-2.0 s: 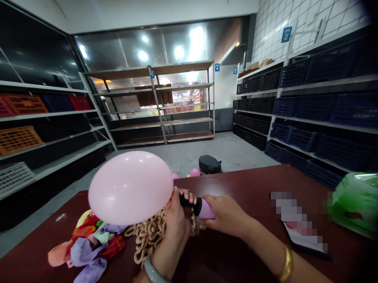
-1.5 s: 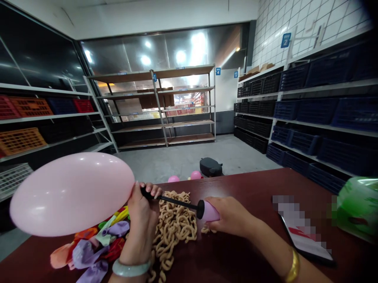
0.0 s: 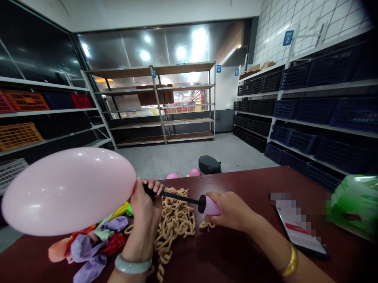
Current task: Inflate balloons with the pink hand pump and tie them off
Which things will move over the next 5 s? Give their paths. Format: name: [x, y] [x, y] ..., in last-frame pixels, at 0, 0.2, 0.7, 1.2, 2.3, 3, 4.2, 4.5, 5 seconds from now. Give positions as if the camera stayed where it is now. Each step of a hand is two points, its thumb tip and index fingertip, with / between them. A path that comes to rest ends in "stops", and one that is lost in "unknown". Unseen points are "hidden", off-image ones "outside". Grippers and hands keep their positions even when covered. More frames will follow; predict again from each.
pink balloon: [70, 191] [102, 179] [126, 187] [126, 183] hidden [112, 189] [203, 166] [221, 162] [204, 153]
pink hand pump: [211, 206] [211, 208] [209, 211] [209, 212] [213, 211] [216, 201] [252, 207] stops
left hand: [145, 176]/[147, 184] [164, 179]/[165, 187] [180, 186]/[183, 193] [176, 185]/[179, 192] unknown
right hand: [208, 219]/[208, 204] [206, 221]/[206, 204] [202, 221]/[194, 191] [202, 222]/[195, 200] [205, 224]/[198, 202] [212, 209]/[206, 191] [201, 210]/[195, 205] [209, 195]/[207, 199] [198, 186]/[199, 184]

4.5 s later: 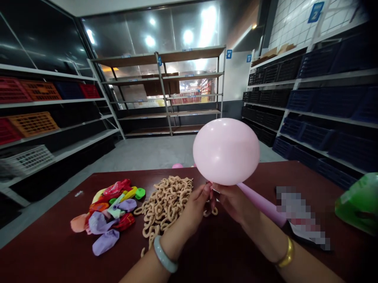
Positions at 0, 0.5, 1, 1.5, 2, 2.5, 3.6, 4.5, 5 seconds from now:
pink balloon: [226, 152] [209, 142] [153, 121] [139, 154] [131, 133] [137, 152] [165, 145] [215, 133] [185, 141]
tan curly balloon tie: hidden hidden hidden hidden [166, 166] [173, 166] [160, 171] [188, 166] [188, 171]
left hand: [209, 186]/[214, 198] [205, 185]/[206, 192] [143, 162]/[144, 168] [139, 162]/[142, 169] [140, 164]/[145, 171] [148, 165]/[151, 171] [170, 171]/[170, 176] [197, 170]/[190, 168] [191, 167]/[191, 175]
right hand: [213, 184]/[210, 187] [202, 174]/[203, 173] [161, 173]/[159, 171] [174, 177]/[169, 176] [167, 158]/[171, 161] [169, 162]/[173, 169] [156, 165]/[152, 161] [191, 170]/[190, 169] [193, 173]/[194, 177]

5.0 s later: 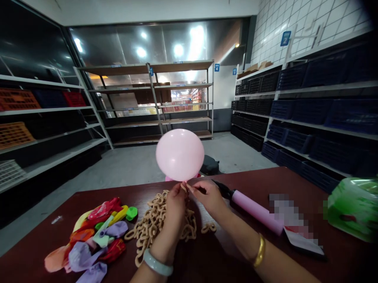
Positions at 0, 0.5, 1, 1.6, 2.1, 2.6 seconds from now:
pink balloon: [180, 155] [185, 158] [184, 165] [180, 156] [182, 157] [192, 160]
tan curly balloon tie: [184, 187] [187, 198] [190, 200] [192, 195] [190, 194] [187, 197]
left hand: [187, 183]/[188, 190] [187, 189]/[191, 191] [187, 197]/[191, 192] [191, 194]/[195, 195] [191, 194]/[194, 191] [191, 192]/[191, 190]
right hand: [190, 189]/[191, 193] [190, 196]/[186, 198] [192, 195]/[191, 194] [198, 191]/[196, 194] [196, 192]/[192, 192] [193, 194]/[188, 192]

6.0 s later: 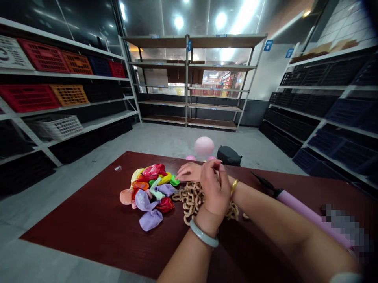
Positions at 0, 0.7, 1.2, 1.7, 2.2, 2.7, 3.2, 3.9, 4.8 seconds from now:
pink hand pump: [300, 211] [300, 211] [300, 211] [300, 211] [295, 208] [258, 184] [248, 191] [252, 191] [252, 192]
bright green balloon: [174, 181] [206, 156] [224, 166] [231, 168] [214, 166] [199, 162] [198, 164] [208, 168] [203, 165]
left hand: [221, 168]/[220, 163] [208, 161]/[204, 155] [235, 171]/[230, 165] [252, 181]/[250, 183] [228, 167]/[231, 163] [207, 160]/[210, 157] [213, 162]/[215, 159] [235, 169]/[233, 167] [231, 166]/[228, 159]
right hand: [203, 159]/[199, 161] [206, 147]/[206, 154] [227, 163]/[224, 162] [236, 164]/[230, 165] [278, 193]/[279, 184] [258, 190]/[255, 171] [248, 195]/[244, 178] [252, 197]/[248, 177] [251, 198]/[247, 177]

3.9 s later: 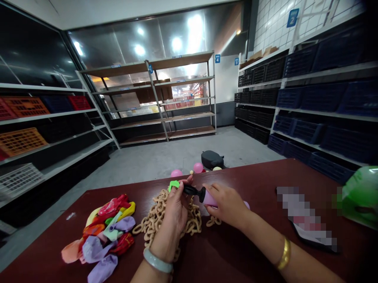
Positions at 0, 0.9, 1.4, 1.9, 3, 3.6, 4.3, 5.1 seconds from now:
pink hand pump: [211, 198] [209, 199] [208, 198] [211, 197] [211, 196] [212, 197] [199, 197] [197, 199]
bright green balloon: [174, 186] [166, 185] [163, 185] [165, 187] [159, 185] [169, 184] [153, 183] [133, 176]
left hand: [185, 183]/[186, 180] [178, 182]/[177, 175] [171, 180]/[171, 175] [182, 183]/[172, 174] [166, 183]/[163, 182] [176, 182]/[179, 177] [159, 179]/[165, 178] [144, 178]/[149, 181]

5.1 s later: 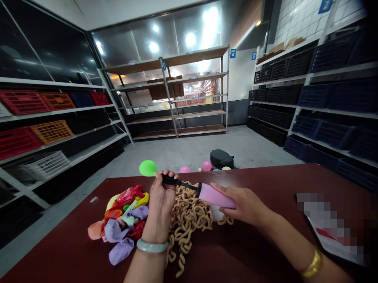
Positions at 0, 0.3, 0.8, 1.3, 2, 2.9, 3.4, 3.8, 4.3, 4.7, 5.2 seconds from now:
pink hand pump: [214, 196] [219, 195] [218, 194] [216, 196] [213, 198] [220, 199] [217, 203] [224, 198] [221, 200] [221, 199] [224, 198]
bright green balloon: [148, 168] [148, 170] [167, 168] [146, 172] [159, 173] [156, 172] [164, 172] [130, 172] [166, 172] [135, 172] [148, 172]
left hand: [160, 170]/[164, 174] [159, 172]/[165, 174] [184, 173]/[187, 173] [161, 171]/[164, 175] [177, 175]/[180, 179] [176, 174]/[177, 179] [184, 176]/[184, 180] [152, 169]/[154, 174] [189, 178]/[190, 182] [160, 170]/[162, 176] [173, 174]/[174, 178]
right hand: [224, 208]/[213, 183] [229, 208]/[216, 183] [227, 209]/[216, 182] [225, 213]/[214, 185] [221, 214]/[211, 187] [230, 214]/[216, 188] [216, 216]/[220, 202] [225, 211]/[226, 197] [219, 212]/[221, 198] [222, 212]/[223, 198] [225, 210]/[225, 196]

